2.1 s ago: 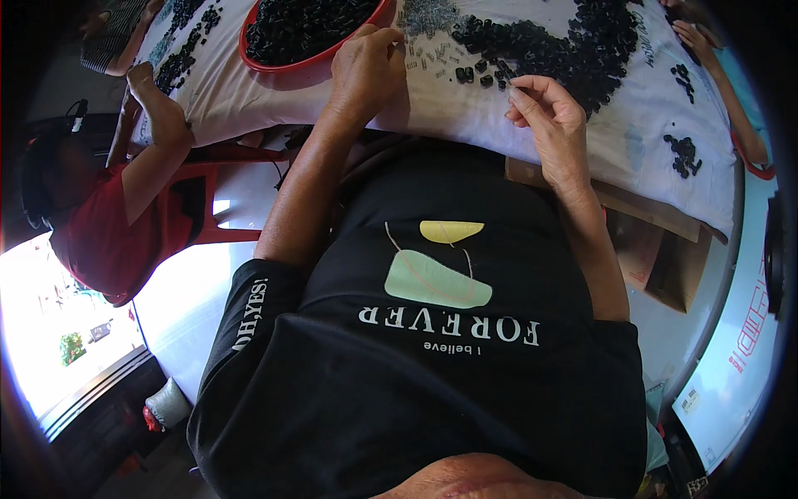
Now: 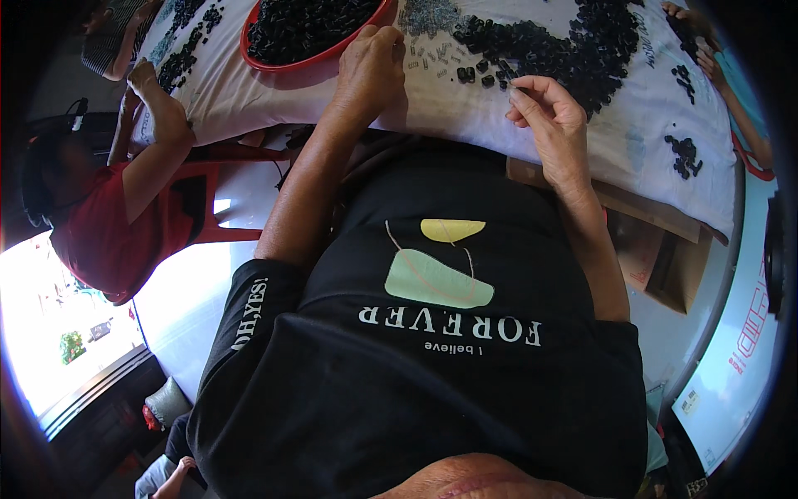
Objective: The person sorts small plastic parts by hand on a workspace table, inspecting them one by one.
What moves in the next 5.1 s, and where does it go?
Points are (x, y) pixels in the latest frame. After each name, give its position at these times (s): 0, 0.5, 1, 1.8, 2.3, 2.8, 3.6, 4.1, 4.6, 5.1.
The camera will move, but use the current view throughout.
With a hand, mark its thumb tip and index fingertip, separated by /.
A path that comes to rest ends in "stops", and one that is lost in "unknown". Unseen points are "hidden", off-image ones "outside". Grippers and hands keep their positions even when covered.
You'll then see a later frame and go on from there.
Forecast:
left hand: (398, 48)/(400, 39) (400, 47)/(402, 39) (398, 46)/(401, 37) (401, 44)/(402, 31) (399, 43)/(401, 32) (402, 51)/(406, 34) (463, 68)/(476, 50) (490, 94)/(508, 73) (489, 91)/(502, 82) (488, 92)/(505, 85)

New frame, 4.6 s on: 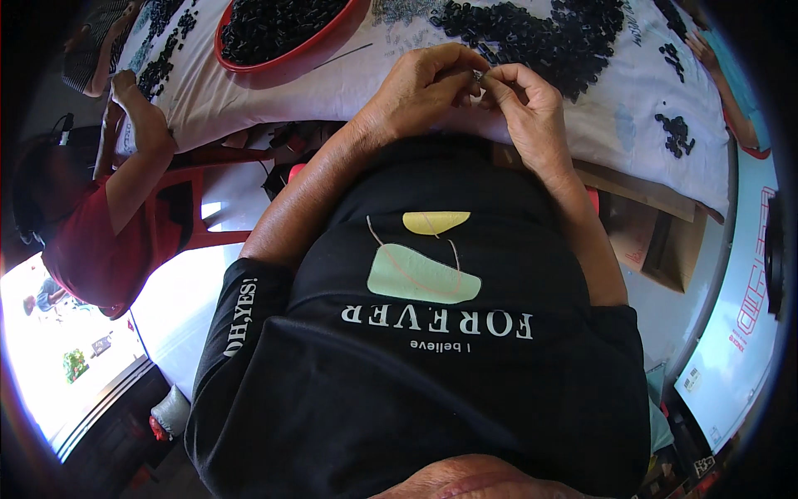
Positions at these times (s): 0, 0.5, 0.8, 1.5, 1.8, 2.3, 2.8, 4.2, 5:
left hand: (470, 76)/(484, 65) (470, 76)/(487, 68) (466, 76)/(483, 67) (468, 72)/(481, 51) (472, 72)/(486, 55) (477, 81)/(486, 64) (474, 82)/(478, 71) (385, 32)/(389, 23) (361, 40)/(366, 27)

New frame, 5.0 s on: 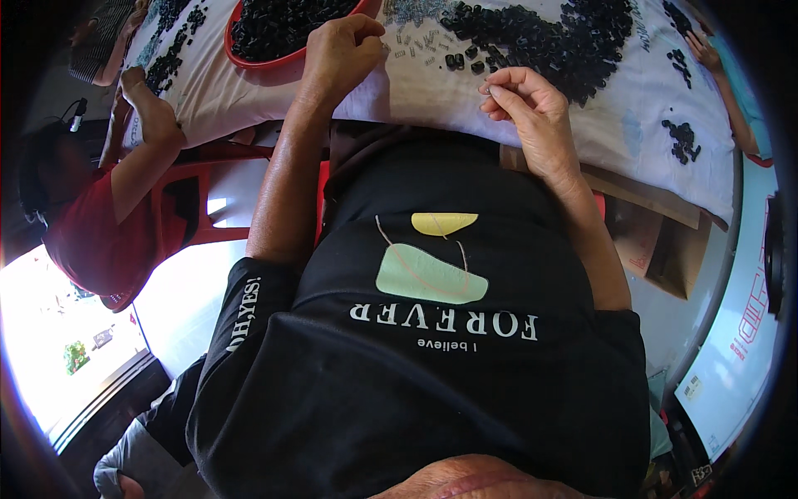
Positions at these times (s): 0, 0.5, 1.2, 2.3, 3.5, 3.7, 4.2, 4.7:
small black plastic part: (486, 85) (486, 81) hidden hidden (509, 73) (511, 77) (494, 84) (493, 79)
left hand: (372, 39)/(377, 27) (384, 30)/(385, 17) (481, 85)/(486, 78) (386, 40)/(391, 32) (394, 34)/(403, 23) (399, 33)/(411, 23) (475, 91)/(496, 70) (482, 89)/(492, 70)
right hand: (493, 89)/(487, 83) (494, 87)/(488, 81) (498, 82)/(495, 72) (502, 85)/(493, 77) (521, 71)/(502, 69) (523, 71)/(500, 71) (495, 87)/(497, 65) (495, 87)/(491, 72)

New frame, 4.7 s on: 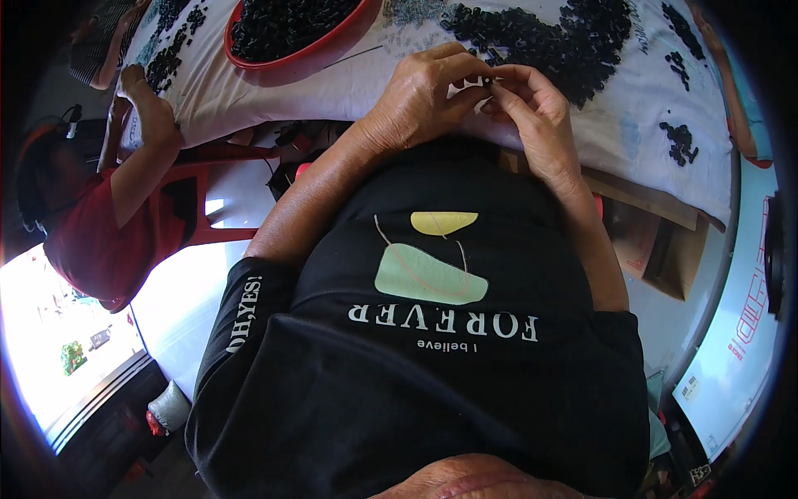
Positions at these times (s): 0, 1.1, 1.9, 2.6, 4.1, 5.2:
small black plastic part: (491, 81) (522, 66) (503, 73) (488, 82) (498, 77) (490, 84)
left hand: (481, 91)/(490, 72) (473, 86)/(493, 69) (465, 79)/(471, 67) (480, 82)/(483, 70) (437, 62)/(436, 54) (481, 81)/(481, 72)
right hand: (494, 89)/(490, 74) (521, 74)/(519, 63) (504, 83)/(498, 75) (496, 89)/(490, 82) (506, 81)/(500, 71) (500, 85)/(490, 78)

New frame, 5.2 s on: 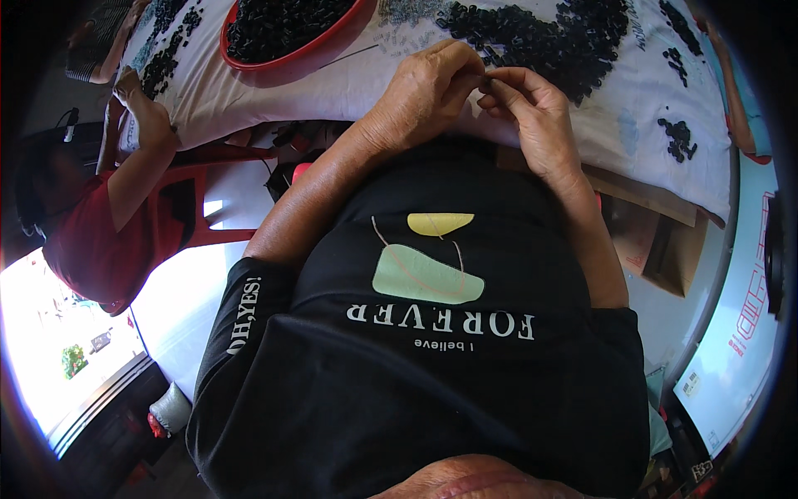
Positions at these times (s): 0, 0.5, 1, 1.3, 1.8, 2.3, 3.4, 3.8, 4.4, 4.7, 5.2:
small black plastic part: (486, 81) (496, 75) (502, 72) (500, 72) (488, 78) stops
left hand: (477, 79)/(477, 70) (445, 61)/(446, 53) (451, 78)/(450, 68) (454, 81)/(452, 69) (476, 80)/(474, 67) (477, 79)/(476, 65) (473, 79)/(473, 67) (473, 78)/(474, 64) (476, 80)/(484, 72) (476, 86)/(487, 76) (477, 85)/(484, 71)
right hand: (496, 82)/(485, 75) (507, 80)/(496, 70) (513, 77)/(502, 67) (511, 78)/(500, 67) (498, 81)/(488, 75) (498, 82)/(488, 73) (502, 81)/(490, 74) (503, 81)/(491, 73) (505, 81)/(494, 75) (501, 85)/(495, 77) (499, 85)/(493, 78)

